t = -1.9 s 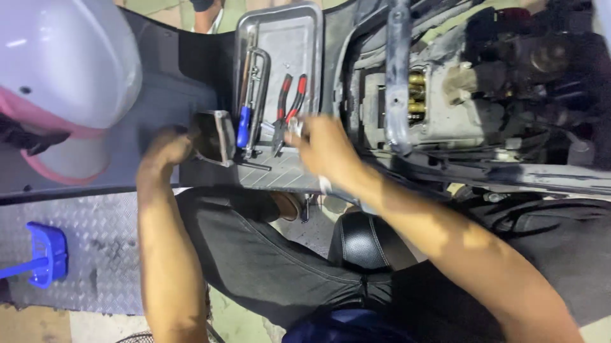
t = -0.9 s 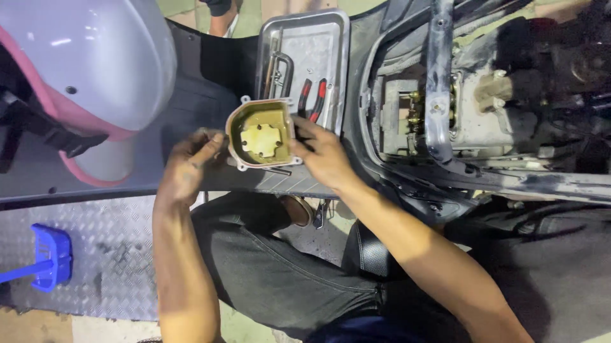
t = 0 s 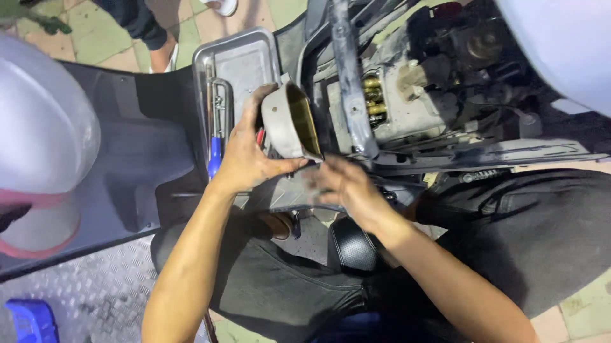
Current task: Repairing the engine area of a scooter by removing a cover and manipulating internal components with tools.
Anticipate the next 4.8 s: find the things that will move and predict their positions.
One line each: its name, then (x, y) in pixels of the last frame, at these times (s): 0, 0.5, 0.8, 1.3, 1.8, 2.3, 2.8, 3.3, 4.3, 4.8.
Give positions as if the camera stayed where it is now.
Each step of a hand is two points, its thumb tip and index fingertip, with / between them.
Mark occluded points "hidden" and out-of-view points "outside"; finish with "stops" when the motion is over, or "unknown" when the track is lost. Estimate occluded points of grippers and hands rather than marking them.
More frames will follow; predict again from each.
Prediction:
grey metal valve cover: (289, 122) (333, 79) (364, 93) (352, 96) (363, 102) (349, 100) (354, 100) (362, 101) stops
left hand: (307, 164)/(273, 82) (338, 114)/(308, 53) (374, 87)/(331, 62) (354, 90)/(330, 76) (378, 95)/(343, 85) (354, 91)/(338, 89) (353, 95)/(333, 85) (354, 90)/(344, 87) (348, 107)/(344, 93) (352, 107)/(346, 87)
right hand: (322, 166)/(311, 159) (340, 206)/(336, 188) (336, 216)/(332, 198) (335, 221)/(329, 206) (333, 222)/(329, 207) (331, 171)/(350, 156) (319, 176)/(347, 157) (329, 181)/(347, 163) (331, 173)/(344, 150) (329, 174)/(345, 149)

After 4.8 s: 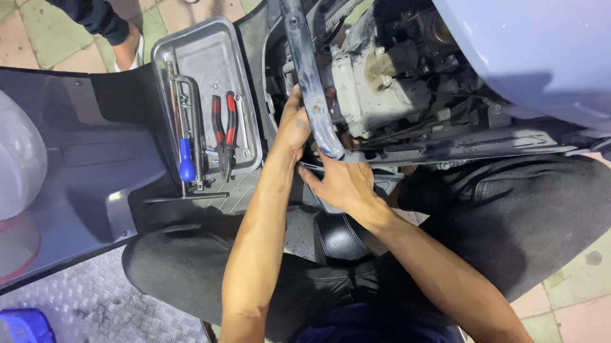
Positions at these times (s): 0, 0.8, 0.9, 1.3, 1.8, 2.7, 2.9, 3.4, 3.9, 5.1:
grey metal valve cover: (334, 91) (311, 107) (310, 106) (314, 107) (320, 96) (326, 94) (329, 95) hidden hidden hidden
left hand: (321, 102)/(314, 80) (250, 121)/(246, 107) (201, 134)/(188, 125) (210, 143)/(210, 140) (255, 106)/(247, 99) (332, 67)/(322, 62) (334, 66)/(324, 63) (335, 65)/(320, 64) (335, 62)/(315, 70) (339, 60)/(320, 65)
right hand: (302, 173)/(318, 145) (326, 101)/(326, 86) (328, 105)/(328, 84) (335, 93)/(335, 83) (343, 91)/(340, 88) (329, 101)/(344, 85) (332, 101)/(344, 86) (335, 102)/(344, 87) (332, 98)/(345, 87) (333, 104)/(343, 85)

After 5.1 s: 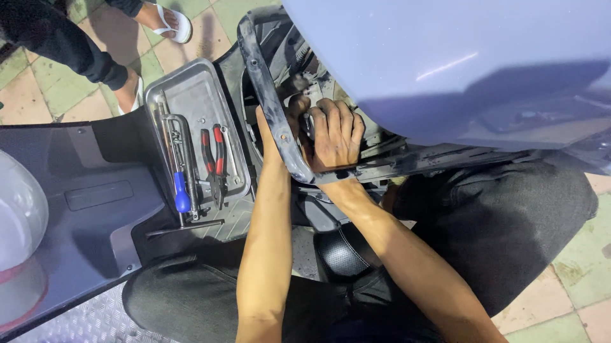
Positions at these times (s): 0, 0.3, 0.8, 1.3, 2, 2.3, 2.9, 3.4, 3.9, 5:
grey metal valve cover: hidden hidden hidden hidden hidden hidden (299, 130) (297, 126) (293, 131) (309, 112)
left hand: (308, 88)/(293, 94) (317, 85)/(298, 93) (307, 91)/(287, 96) (312, 87)/(289, 92) (309, 89)/(294, 92) (308, 82)/(295, 83) (309, 95)/(282, 116) (191, 188)/(185, 185) (198, 189)/(185, 180) (323, 142)/(319, 147)
right hand: (307, 129)/(311, 111) (307, 129)/(313, 113) (309, 133)/(313, 112) (310, 131)/(313, 111) (307, 132)/(313, 110) (305, 128)/(313, 112) (312, 124)/(314, 109) (297, 125)/(316, 111) (308, 126)/(314, 112) (296, 214)/(298, 187)

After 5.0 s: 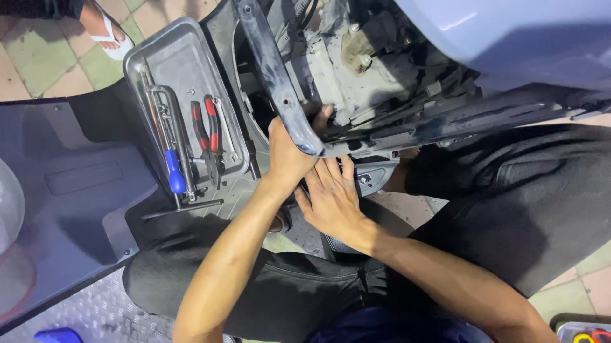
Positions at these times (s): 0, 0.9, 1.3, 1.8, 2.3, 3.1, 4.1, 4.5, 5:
left hand: (330, 109)/(325, 116) (322, 120)/(328, 113) (320, 111)/(328, 104) (318, 117)/(328, 110) (322, 112)/(326, 100) (325, 123)/(327, 115) (335, 124)/(332, 122) (326, 121)/(328, 117) (330, 120)/(327, 115)
right hand: (300, 191)/(301, 162) (310, 176)/(318, 153) (313, 174)/(319, 150) stops

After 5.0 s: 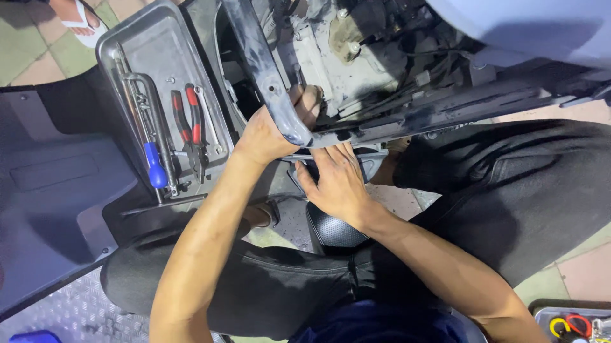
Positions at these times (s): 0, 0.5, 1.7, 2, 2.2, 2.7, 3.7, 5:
left hand: (317, 111)/(315, 105) (309, 110)/(315, 107) (305, 109)/(317, 92) (315, 114)/(321, 105) (311, 108)/(316, 95) (286, 94)/(289, 87) (170, 146)/(149, 134) (157, 174)/(161, 170)
right hand: (303, 166)/(306, 140) (303, 165)/(306, 142) (302, 165)/(302, 144) (303, 166)/(303, 143) (300, 166)/(299, 145) (296, 167)/(299, 144) (291, 165)/(295, 152) (288, 162)/(295, 149)

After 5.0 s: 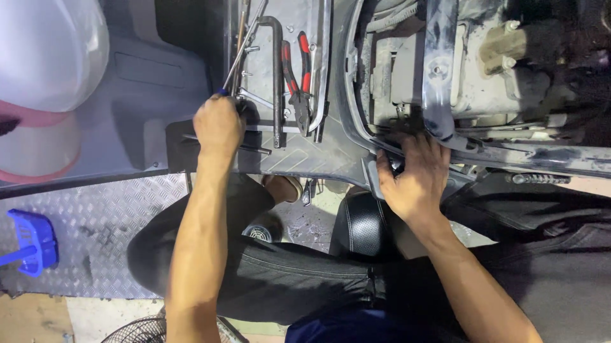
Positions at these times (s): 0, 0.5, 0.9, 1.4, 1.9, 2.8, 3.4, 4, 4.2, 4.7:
blue-handled screwdriver: (225, 90) (227, 76) (222, 98) stops
dark metal socket tool: (319, 132) (319, 132) (319, 132) (319, 132) (319, 132) (319, 132) (319, 132) (319, 132) (312, 135) (347, 158)
left hand: (231, 113)/(235, 110) (241, 98)/(228, 89) (378, 94)/(382, 83) (361, 101)/(362, 95) (371, 115)/(374, 106) (362, 144)/(369, 131) (401, 110)/(412, 88) (293, 121)/(287, 121) (319, 142)/(316, 132) (354, 173)/(351, 117)
right hand: (379, 151)/(393, 142) (374, 170)/(390, 155) (342, 212)/(342, 196) (551, 118)/(551, 98) (537, 84)/(538, 65) (542, 89)/(543, 66) (526, 104)/(531, 75) (503, 106)/(510, 88) (487, 103)/(497, 85) (499, 104)/(505, 84)

